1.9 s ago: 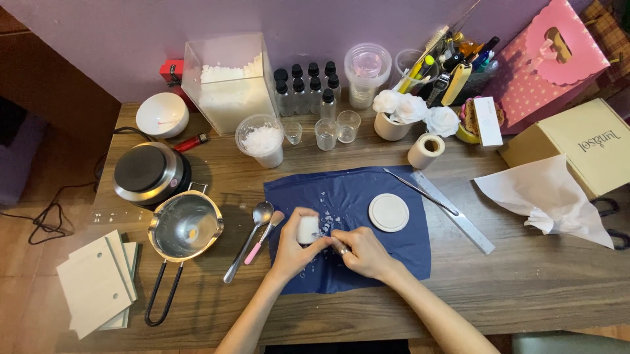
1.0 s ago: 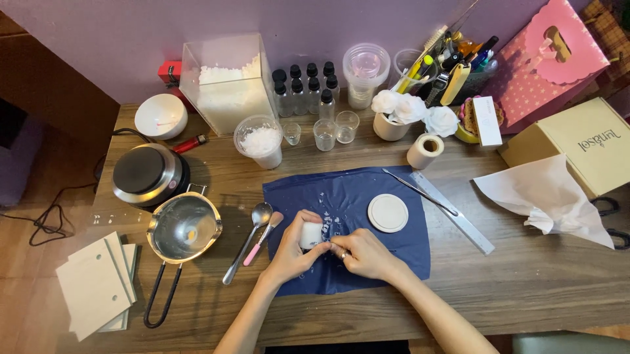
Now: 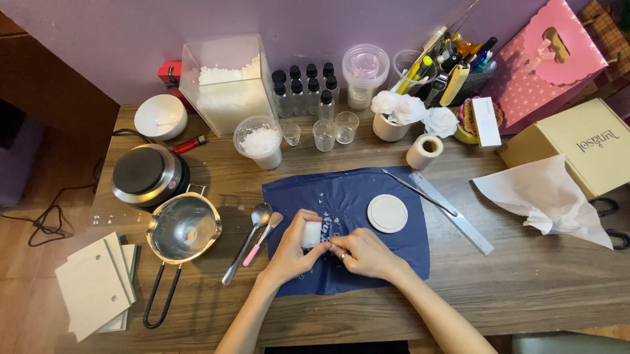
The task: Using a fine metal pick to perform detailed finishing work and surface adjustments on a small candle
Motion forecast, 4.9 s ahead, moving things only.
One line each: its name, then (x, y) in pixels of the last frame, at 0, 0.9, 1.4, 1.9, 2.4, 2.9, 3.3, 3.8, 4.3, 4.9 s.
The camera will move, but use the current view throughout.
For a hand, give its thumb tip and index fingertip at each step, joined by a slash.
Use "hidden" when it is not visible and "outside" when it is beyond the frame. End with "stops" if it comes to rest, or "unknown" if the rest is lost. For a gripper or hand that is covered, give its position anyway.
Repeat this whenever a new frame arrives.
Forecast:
small white candle: (311, 234) (310, 236) (310, 230) (313, 232) (311, 233) (311, 236) (306, 229) (299, 220) (305, 215) (302, 214)
fine metal pick: (332, 246) (331, 242) (332, 243) (332, 242) (331, 240) (331, 238) (336, 229) (338, 233) (344, 233) (350, 235)
left hand: (331, 241)/(320, 223) (329, 237)/(321, 226) (331, 239)/(314, 221) (329, 238)/(320, 222) (327, 235)/(319, 224) (328, 233)/(321, 227) (316, 223)/(313, 221) (295, 211)/(303, 203) (313, 220)/(303, 208) (309, 223)/(303, 200)
right hand: (330, 245)/(346, 258) (332, 243)/(341, 255) (335, 246)/(340, 257) (334, 243)/(348, 256) (329, 240)/(342, 253) (330, 238)/(338, 252) (333, 230)/(334, 237) (325, 233)/(341, 239) (334, 224)/(326, 223) (331, 229)/(344, 234)

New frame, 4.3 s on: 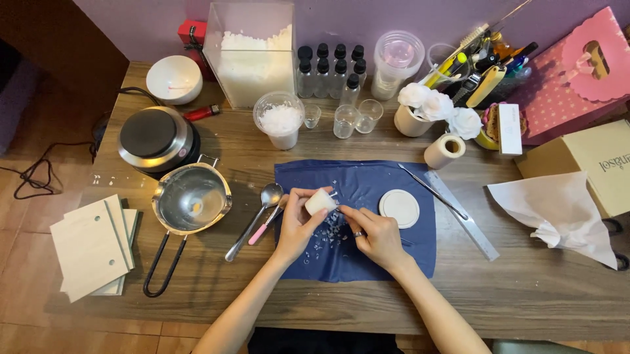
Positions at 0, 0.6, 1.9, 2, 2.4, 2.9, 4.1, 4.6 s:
small white candle: (321, 204) (318, 202) (322, 215) stops
fine metal pick: (359, 226) (364, 228) (348, 230) (347, 231) (349, 232) (349, 235) (352, 233) (355, 231)
left hand: (329, 209)/(320, 195) (324, 212)/(320, 187) (344, 233)/(329, 206) (343, 231)/(330, 208) (344, 234)/(329, 210) (344, 231)/(331, 212) (343, 226)/(328, 211) (342, 225)/(328, 211)
right hand: (349, 216)/(341, 213) (346, 221)/(358, 227) (344, 230)/(342, 235) (345, 230)/(345, 238) (343, 232)/(348, 243) (341, 233)/(351, 245) (352, 230)/(352, 242) (357, 232)/(351, 240)

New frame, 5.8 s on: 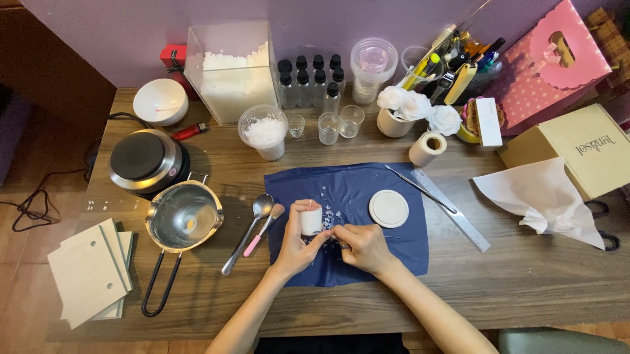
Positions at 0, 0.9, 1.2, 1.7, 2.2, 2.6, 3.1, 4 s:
left hand: (332, 228)/(315, 216) (330, 226)/(317, 216) (329, 225)/(316, 218) (330, 224)/(316, 221) (330, 223)/(319, 229) (326, 218)/(313, 212) (314, 213)/(324, 208) (332, 231)/(317, 206)
right hand: (340, 232)/(344, 245) (340, 231)/(341, 243) (341, 232)/(341, 243) (341, 230)/(337, 237) (342, 227)/(336, 231) (339, 224)/(345, 233) (338, 226)/(340, 231) (337, 228)/(338, 232)

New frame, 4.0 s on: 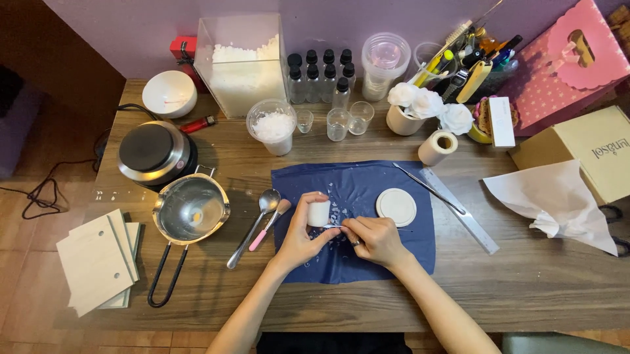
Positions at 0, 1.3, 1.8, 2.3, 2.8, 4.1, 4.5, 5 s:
left hand: (339, 229)/(325, 203) (344, 232)/(326, 211) (341, 231)/(325, 212) (342, 228)/(325, 214) (341, 227)/(323, 210) (341, 229)/(325, 214) stops
right hand: (344, 226)/(344, 230) (342, 233)/(351, 243) (342, 233)/(348, 242) (343, 231)/(346, 240) (340, 231)/(347, 241) (338, 230)/(348, 242) (341, 230)/(349, 241) (342, 228)/(344, 236)

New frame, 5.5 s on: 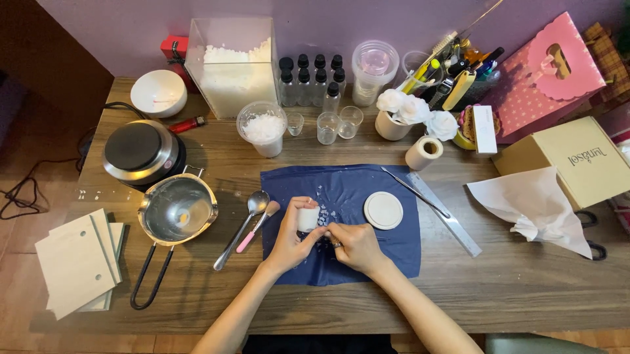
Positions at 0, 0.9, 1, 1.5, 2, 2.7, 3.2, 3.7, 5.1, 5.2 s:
small white candle: (307, 219) (306, 217) (304, 214) (294, 208) (299, 212) (300, 215) stops
left hand: (324, 225)/(313, 214) (322, 222)/(311, 211) (320, 220)/(309, 209) (318, 222)/(295, 200) (323, 229)/(302, 202) (321, 225)/(304, 207) (321, 225)/(306, 210) stops
right hand: (328, 231)/(335, 241) (333, 227)/(335, 235) (325, 227)/(329, 226) (335, 226)/(333, 230) (336, 224)/(341, 234) stops

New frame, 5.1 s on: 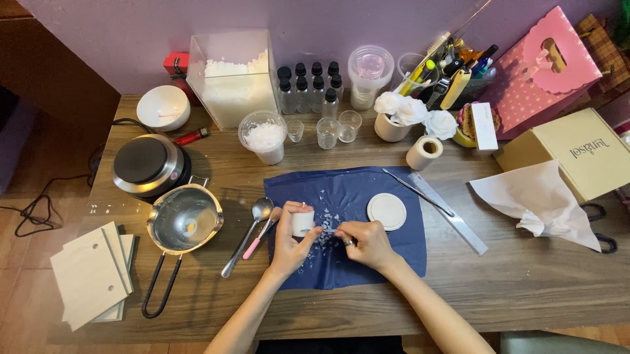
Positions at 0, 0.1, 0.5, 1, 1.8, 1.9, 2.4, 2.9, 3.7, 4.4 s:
fine metal pick: (339, 231) (339, 231) (339, 231) (338, 231) (337, 231) (338, 229) (338, 227) (347, 224) stops
left hand: (323, 226)/(308, 217) (324, 226)/(309, 217) (325, 226)/(310, 218) (321, 224)/(307, 217) (321, 222)/(307, 217) (320, 221)/(307, 218) (321, 219)/(308, 217) (299, 211)/(304, 210) (311, 219)/(312, 209) (313, 218)/(309, 208)
right hand: (334, 230)/(339, 239) (334, 229)/(340, 239) (334, 229)/(340, 239) (334, 230)/(342, 239) (334, 229)/(340, 238) (334, 228)/(341, 237) (334, 226)/(343, 237) (339, 223)/(355, 234) stops

